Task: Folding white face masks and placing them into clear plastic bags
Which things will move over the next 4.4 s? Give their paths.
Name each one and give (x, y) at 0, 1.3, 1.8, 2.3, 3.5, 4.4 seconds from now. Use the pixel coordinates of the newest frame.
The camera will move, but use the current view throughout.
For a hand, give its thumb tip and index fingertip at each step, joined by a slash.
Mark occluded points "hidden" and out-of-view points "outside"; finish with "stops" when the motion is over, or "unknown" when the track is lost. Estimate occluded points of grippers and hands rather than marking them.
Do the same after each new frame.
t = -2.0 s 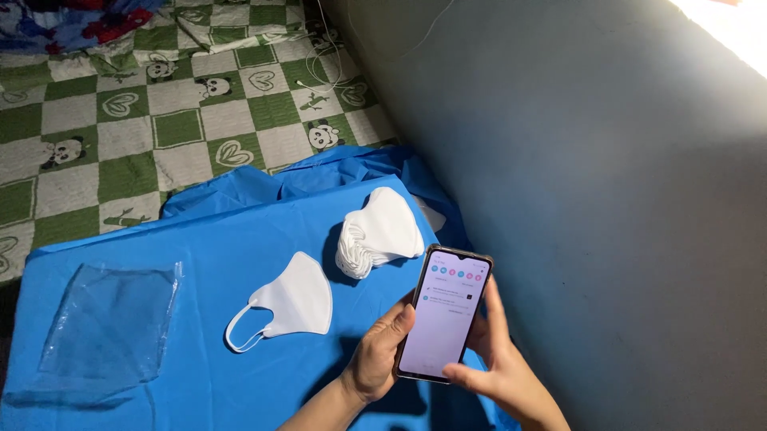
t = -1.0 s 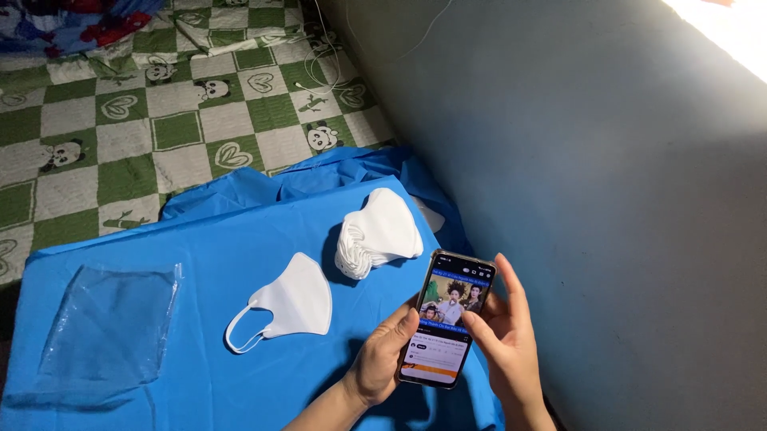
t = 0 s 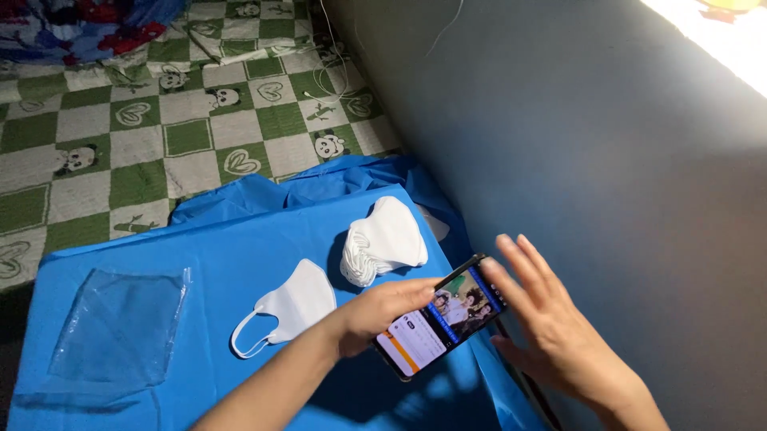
black smartphone: (439, 317) hidden hidden outside outside outside
left hand: (432, 293)/(453, 285) (325, 220)/(329, 199) (325, 220)/(331, 200) (312, 221)/(317, 201) (250, 238)/(245, 237) (251, 241)/(247, 238)

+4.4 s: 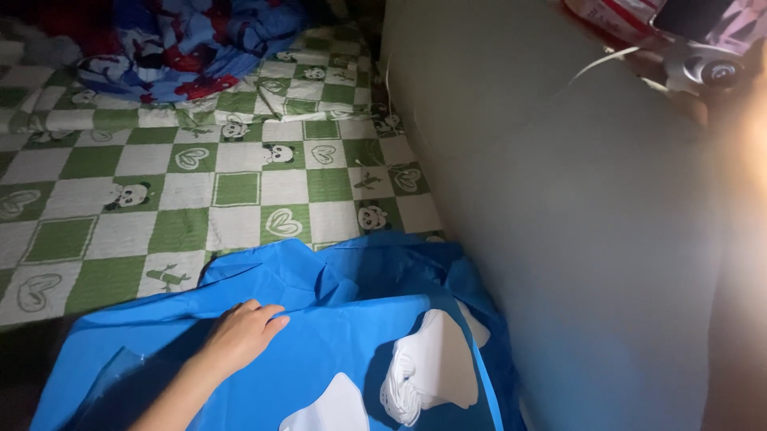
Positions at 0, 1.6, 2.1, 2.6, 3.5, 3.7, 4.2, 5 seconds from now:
white charging cable: (388, 154) (388, 154) (388, 154) (388, 154) (388, 154) (388, 154) (514, 80) outside

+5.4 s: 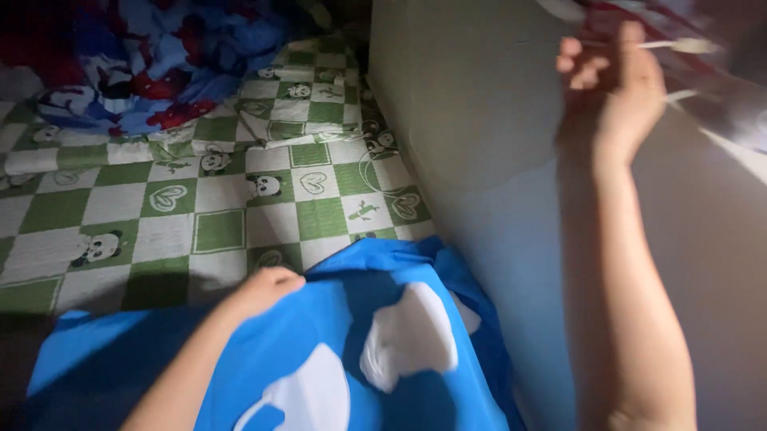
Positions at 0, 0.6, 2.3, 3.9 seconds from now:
black smartphone: hidden (687, 47) (649, 56) (681, 65)
white charging cable: (641, 46) (566, 27) (562, 31) (542, 39)
left hand: (300, 283)/(299, 281) (355, 192)/(354, 197) (572, 27)/(573, 31) (436, 229)/(457, 180)
right hand: (642, 35)/(616, 52) (561, 14)/(540, 28) (638, 140)/outside (656, 137)/(722, 161)

